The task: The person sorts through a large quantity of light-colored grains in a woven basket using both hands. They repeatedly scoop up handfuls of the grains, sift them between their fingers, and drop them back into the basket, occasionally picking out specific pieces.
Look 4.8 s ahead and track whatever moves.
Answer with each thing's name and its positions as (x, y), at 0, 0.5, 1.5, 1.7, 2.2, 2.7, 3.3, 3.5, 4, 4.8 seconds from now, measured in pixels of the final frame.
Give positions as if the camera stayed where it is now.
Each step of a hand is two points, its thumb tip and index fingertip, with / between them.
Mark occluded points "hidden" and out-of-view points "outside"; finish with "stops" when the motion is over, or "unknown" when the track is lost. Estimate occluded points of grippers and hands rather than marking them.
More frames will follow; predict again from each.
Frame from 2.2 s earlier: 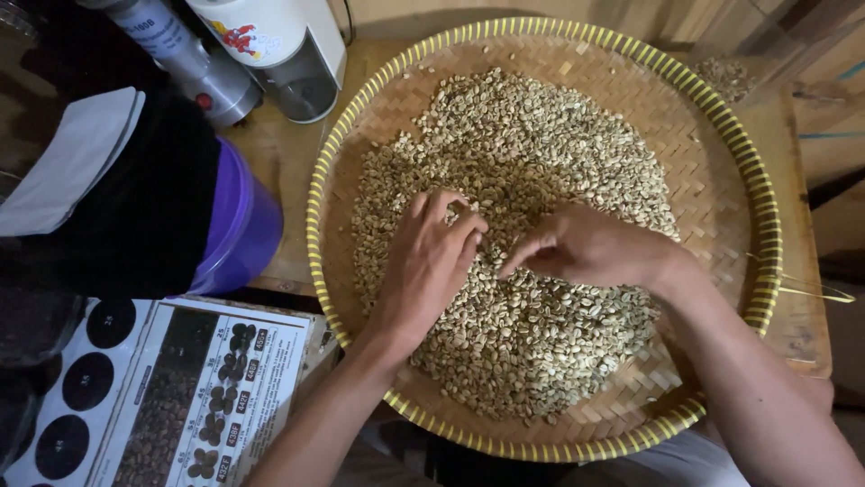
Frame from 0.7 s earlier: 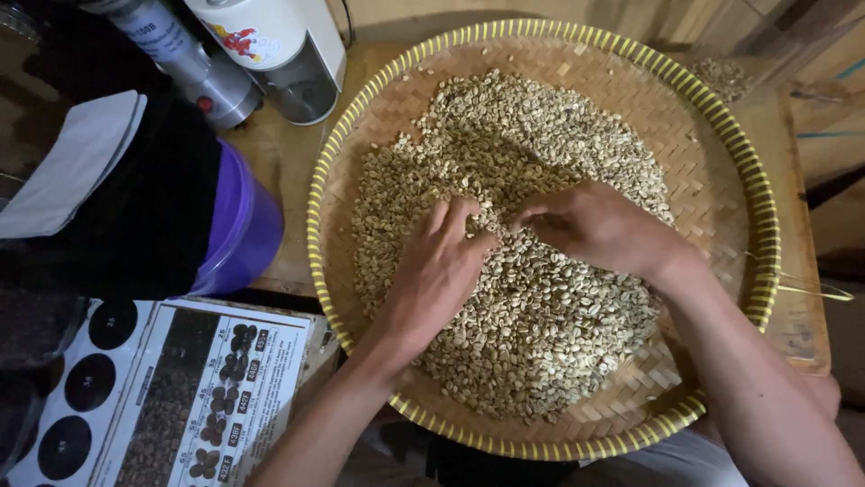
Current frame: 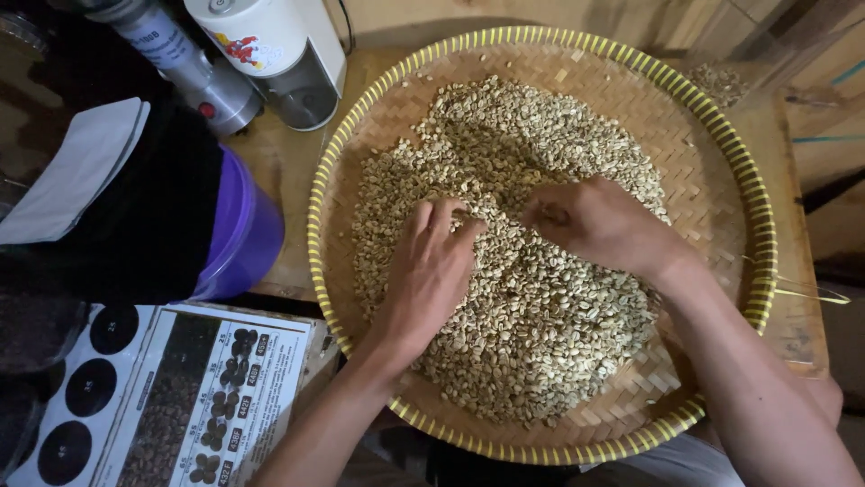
left hand: (462, 249)/(478, 232) (473, 255)/(485, 246) (475, 251)/(484, 242) (475, 247)/(482, 238) (476, 248)/(483, 238) (455, 248)/(477, 224) (437, 241)/(459, 212) (455, 230)/(468, 213) (467, 243)/(480, 231) (477, 250)/(489, 245)
right hand: (549, 222)/(525, 213) (526, 242)/(505, 232) (526, 238)/(509, 237) (520, 238)/(511, 247) (545, 216)/(524, 241) (540, 196)/(512, 213) (528, 261)/(498, 268) (558, 198)/(530, 196) (545, 201)/(527, 210) (533, 203)/(518, 207)

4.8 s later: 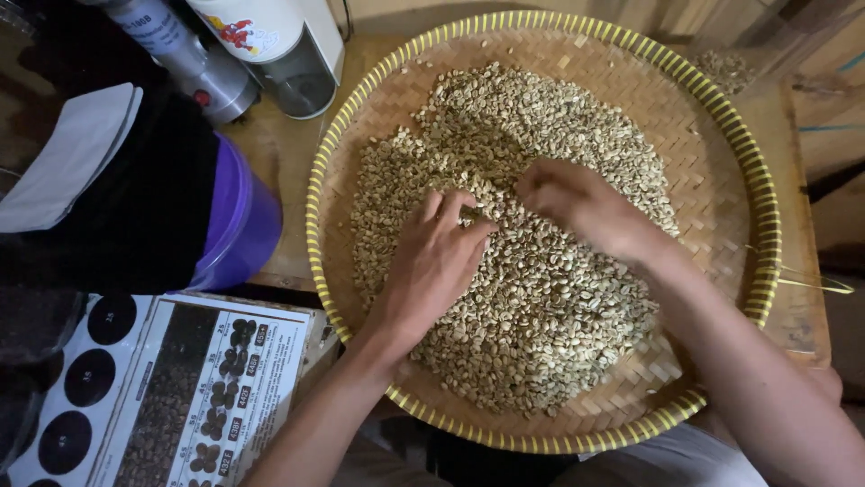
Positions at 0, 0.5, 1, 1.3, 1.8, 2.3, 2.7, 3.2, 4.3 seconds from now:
left hand: (478, 241)/(490, 235) (472, 245)/(491, 233) (490, 252)/(488, 245) (472, 238)/(472, 229) (475, 240)/(476, 228) (495, 259)/(498, 251) (480, 236)/(485, 227) stops
right hand: (536, 193)/(520, 197) (534, 230)/(529, 235) (542, 239)/(512, 216) (515, 289)/(488, 269) (512, 279)/(488, 269) (556, 197)/(535, 199) (532, 265)/(499, 264) (524, 253)/(509, 252) (521, 280)/(500, 257)

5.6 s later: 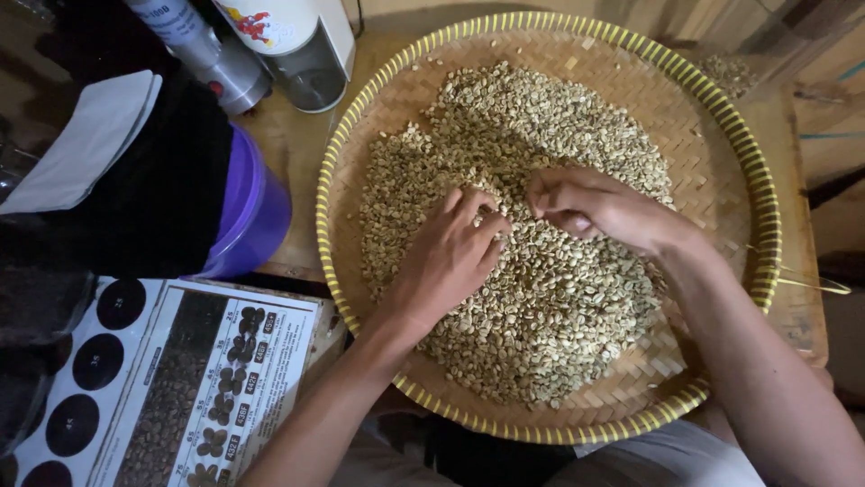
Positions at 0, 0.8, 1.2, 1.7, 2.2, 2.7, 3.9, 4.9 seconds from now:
left hand: (495, 238)/(498, 234) (486, 236)/(495, 231) (488, 236)/(495, 232) (489, 240)/(496, 239) (490, 250)/(490, 248) (496, 247)/(493, 246) (517, 250)/(536, 223) (481, 214)/(492, 204)
right hand: (546, 201)/(533, 219) (527, 267)/(510, 238) (543, 211)/(520, 206) (548, 194)/(544, 214) (536, 210)/(535, 223) (536, 219)/(530, 227) (613, 129)/(611, 135) (624, 106)/(602, 107)

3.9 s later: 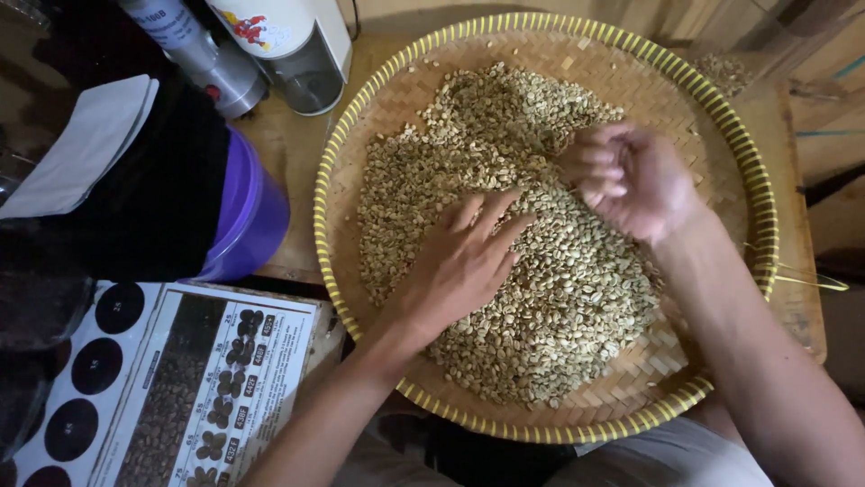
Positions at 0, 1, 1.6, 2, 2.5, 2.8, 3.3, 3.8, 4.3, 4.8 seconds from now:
left hand: (512, 249)/(530, 221) (475, 213)/(486, 203) (493, 239)/(500, 226) (491, 238)/(499, 224) (491, 235)/(499, 223) (516, 259)/(531, 244) (469, 218)/(484, 202) (477, 229)/(487, 220) (481, 218)/(503, 206) (456, 196)/(474, 169)
right hand: (605, 126)/(603, 132) (615, 103)/(593, 104) (542, 235)/(529, 212) (538, 246)/(526, 221) (543, 241)/(526, 224) (576, 161)/(555, 177) (586, 155)/(553, 155) (569, 186)/(554, 189) (576, 222)/(539, 229) (578, 162)/(552, 176)

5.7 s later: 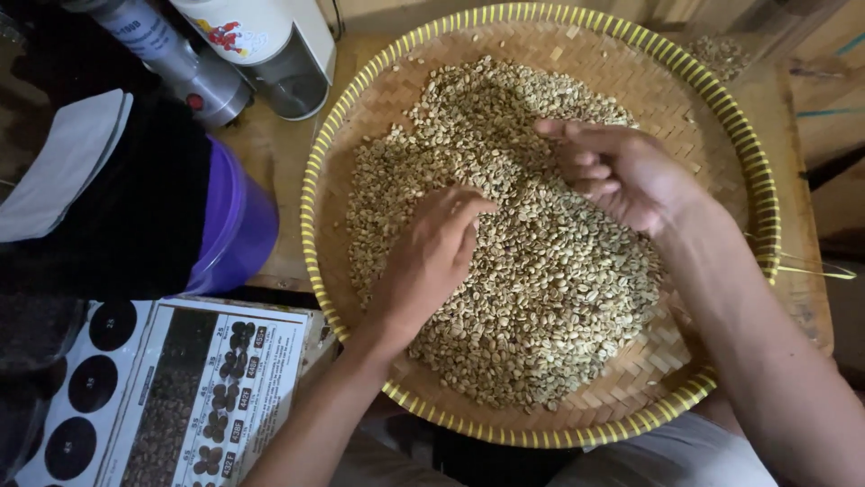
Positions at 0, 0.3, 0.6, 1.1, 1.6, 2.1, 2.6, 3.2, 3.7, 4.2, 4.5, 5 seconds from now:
left hand: (467, 224)/(492, 204) (479, 247)/(498, 235) (466, 242)/(489, 225) (466, 241)/(491, 229) (472, 242)/(507, 233) (473, 247)/(503, 235) (479, 249)/(510, 241) (480, 247)/(516, 233) (473, 242)/(499, 224) (463, 230)/(471, 211) (466, 229)/(474, 214) (446, 225)/(462, 204)
right hand: (579, 123)/(542, 130) (534, 206)/(523, 204) (540, 205)/(520, 197) (530, 225)/(509, 212) (551, 232)/(537, 222) (543, 235)/(533, 229) (546, 186)/(541, 207) (542, 189)/(529, 190) (545, 216)/(525, 206) (536, 234)/(519, 221) (535, 229)/(521, 216) (539, 199)/(528, 194)

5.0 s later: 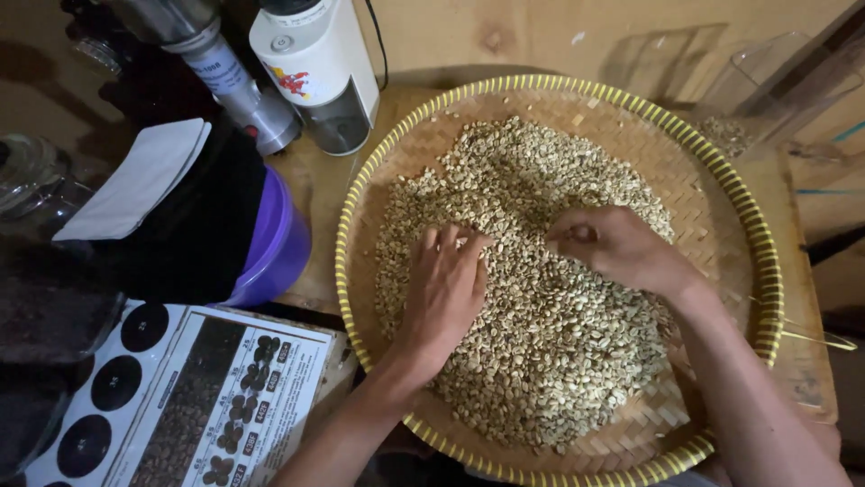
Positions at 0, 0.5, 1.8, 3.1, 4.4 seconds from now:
left hand: (472, 264)/(487, 246) (490, 285)/(492, 285) (473, 249)/(495, 223) (473, 270)/(487, 251) (534, 300)/(515, 263)
right hand: (559, 247)/(548, 241) (578, 213)/(566, 222) (563, 216)/(552, 236) (543, 263)/(510, 231) (559, 258)/(522, 218)

